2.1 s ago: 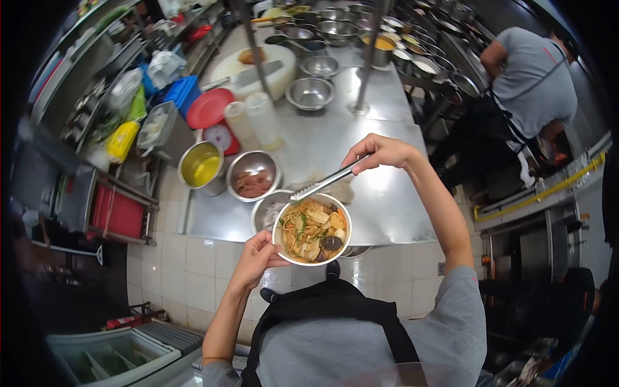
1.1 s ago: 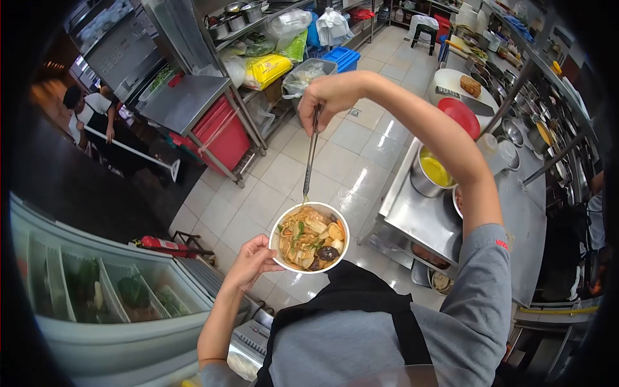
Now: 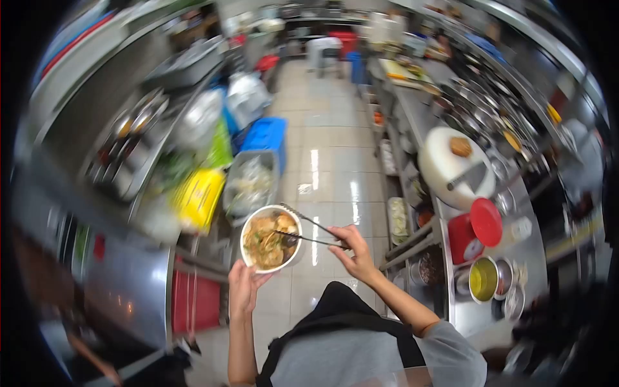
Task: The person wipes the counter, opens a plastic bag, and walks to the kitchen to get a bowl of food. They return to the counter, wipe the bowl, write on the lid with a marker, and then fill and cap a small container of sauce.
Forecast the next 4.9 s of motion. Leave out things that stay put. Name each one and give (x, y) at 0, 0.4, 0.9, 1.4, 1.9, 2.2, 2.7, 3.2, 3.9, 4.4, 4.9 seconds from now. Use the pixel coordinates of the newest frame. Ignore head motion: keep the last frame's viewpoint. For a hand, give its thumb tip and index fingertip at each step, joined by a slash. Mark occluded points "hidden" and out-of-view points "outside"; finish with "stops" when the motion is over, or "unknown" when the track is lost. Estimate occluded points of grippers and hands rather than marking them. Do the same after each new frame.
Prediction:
white paper bowl of noodles: (271, 239) (299, 160) (297, 98) (328, 52) (319, 41) (291, 41) (257, 42) (249, 42) stops
metal tongs: (311, 230) (373, 133) (400, 56) hidden hidden hidden hidden hidden hidden hidden hidden
left hand: (253, 265)/(256, 262) (282, 171)/(286, 169) (284, 101)/(286, 103) (319, 51)/(320, 53) (315, 42)/(316, 43) (288, 43)/(289, 43) (256, 45)/(256, 46) (247, 43)/(247, 45) stops
right hand: (330, 248)/(329, 231) (376, 151)/(375, 147) (403, 64)/(405, 62) (449, 74)/(449, 77) (457, 78)/(460, 80) (443, 63)/(446, 65) (393, 20)/(396, 20) (276, 26)/(274, 26) (259, 36)/(256, 35) (247, 37)/(247, 37) (251, 35)/(250, 36)

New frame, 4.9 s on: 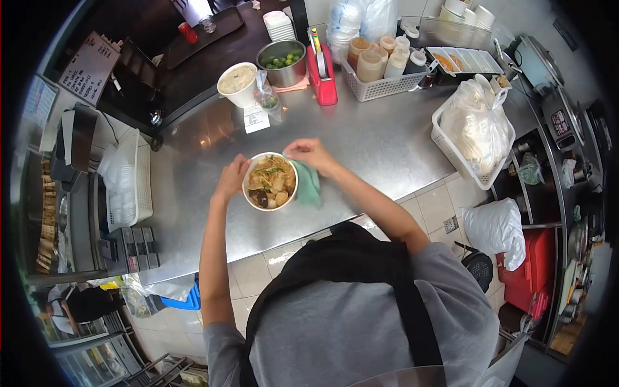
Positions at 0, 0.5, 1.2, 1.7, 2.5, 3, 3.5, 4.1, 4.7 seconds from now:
white paper bowl of noodles: (270, 182) (266, 177) (256, 169) (240, 182) (236, 185) (243, 175) (247, 173) (242, 171) (238, 174)
green cloth: (307, 184) (300, 187) (286, 178) (305, 187) (272, 183) (277, 192) (280, 197) (268, 202) (266, 163)
left hand: (249, 161)/(246, 167) (237, 185)/(243, 188) (242, 191)/(248, 194) (214, 187)/(219, 187) (211, 167)/(217, 167) (208, 182)/(213, 181) (214, 182)/(223, 176) (213, 180)/(223, 173) (214, 162)/(224, 162)
right hand: (289, 157)/(287, 154) (286, 161)/(285, 157) (280, 170)/(278, 166) (311, 166)/(305, 162) (267, 181)/(260, 171) (273, 175)/(269, 159) (274, 177)/(272, 160) (269, 188)/(271, 165) (242, 144)/(240, 145)

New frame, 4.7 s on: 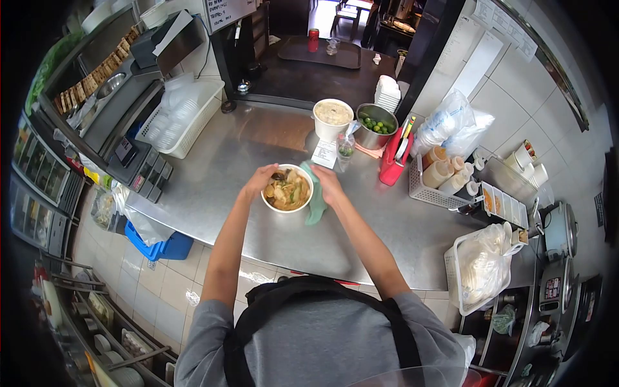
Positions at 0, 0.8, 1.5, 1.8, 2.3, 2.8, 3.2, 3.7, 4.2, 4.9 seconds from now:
clear plastic lid: hidden hidden hidden hidden hidden (252, 163) (286, 179) (286, 182) (280, 184) (280, 184)
left hand: (275, 164)/(282, 170) (260, 175)/(265, 177) (222, 137)/(212, 128) (181, 99)/(187, 93) (171, 112)/(177, 105) (232, 135)/(233, 137) (273, 155)/(276, 151) (272, 160)/(281, 147) (347, 161)/(349, 154) (399, 170)/(396, 173)
right hand: (310, 168)/(306, 168) (304, 168)/(307, 164) (344, 198)/(349, 192) (355, 203)/(367, 195) (356, 200)/(368, 193) (334, 176)/(339, 170) (283, 163)/(303, 150) (282, 162)/(297, 147) (404, 161)/(404, 163) (391, 237)/(389, 236)

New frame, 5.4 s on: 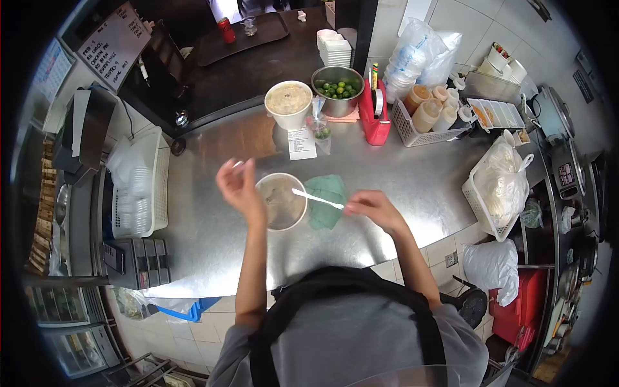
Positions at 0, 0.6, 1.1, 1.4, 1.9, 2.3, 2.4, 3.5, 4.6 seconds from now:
yellow marker: (374, 77) (374, 77) (374, 77) (379, 59) (297, 183) (316, 144) (296, 161) (280, 187) (285, 180)
black marker cap: hidden hidden hidden hidden (267, 221) (232, 232) (229, 230) (244, 235) hidden
left hand: (254, 163)/(240, 161) (234, 207)/(238, 202) (216, 229)/(217, 224) (231, 218)/(229, 206) (283, 219)/(287, 240) (247, 232)/(242, 236) (243, 228)/(238, 231) (256, 229)/(262, 232) unknown
right hand: (351, 205)/(350, 208) (296, 179)/(290, 172) (341, 89)/(340, 84) (369, 68)/(372, 63) (285, 181)/(280, 196) (330, 116)/(306, 145) (305, 131)/(281, 158) (260, 201)/(269, 200) (265, 195)/(274, 193)

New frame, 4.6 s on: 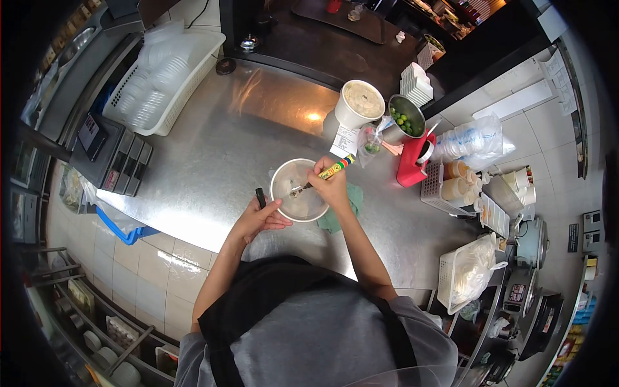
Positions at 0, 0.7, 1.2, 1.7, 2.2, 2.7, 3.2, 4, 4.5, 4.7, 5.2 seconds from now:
white paper bowl of noodles: hidden (300, 190) (301, 190) (302, 189) (302, 189) (308, 192) (302, 183) (376, 83) stops
green cloth: (349, 204) (349, 204) (349, 204) (349, 204) (349, 204) (349, 204) (349, 204) (383, 219) (363, 209) (358, 213) (387, 207)
clear plastic lid: (301, 190) (301, 190) (301, 190) (301, 190) (301, 190) (312, 192) (304, 180) (384, 79) stops
yellow marker: (332, 170) (331, 170) (333, 169) (346, 170) (324, 201) (458, 135) (437, 135) stops
black marker cap: hidden (260, 197) (261, 197) (278, 198) (317, 217) hidden hidden hidden hidden hidden hidden
right hand: (307, 172)/(318, 176) (309, 171)/(319, 176) (311, 170)/(321, 175) (312, 166)/(326, 173) (366, 181)/(368, 171) (467, 133)/(465, 135) (424, 158)/(427, 155) (395, 235)/(398, 224) (383, 214)/(385, 202) (381, 221)/(390, 206) (538, 293)/(539, 275)

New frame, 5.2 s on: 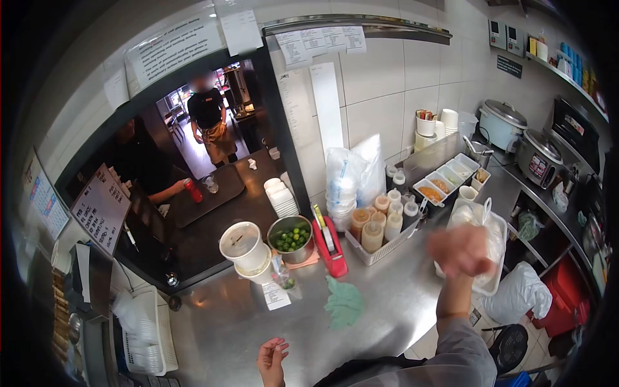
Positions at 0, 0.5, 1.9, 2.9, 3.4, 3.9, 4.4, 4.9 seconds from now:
clear plastic bag: hidden hidden hidden hidden hidden hidden (479, 303) (453, 332)
left hand: (279, 346)/(278, 340) (385, 303)/(385, 300) (437, 311)/(438, 290) (358, 295)/(344, 284) (431, 308)/(429, 298) (436, 306)/(437, 292) (436, 307)/(437, 292) (426, 324)/(425, 317)
right hand: (481, 270)/(454, 259) (570, 252)/(563, 252) (469, 338)/(473, 335) (436, 357)/(434, 355) (433, 272)/(435, 265) (435, 286)/(436, 282) (482, 301)/(482, 299) (493, 320)/(493, 318)

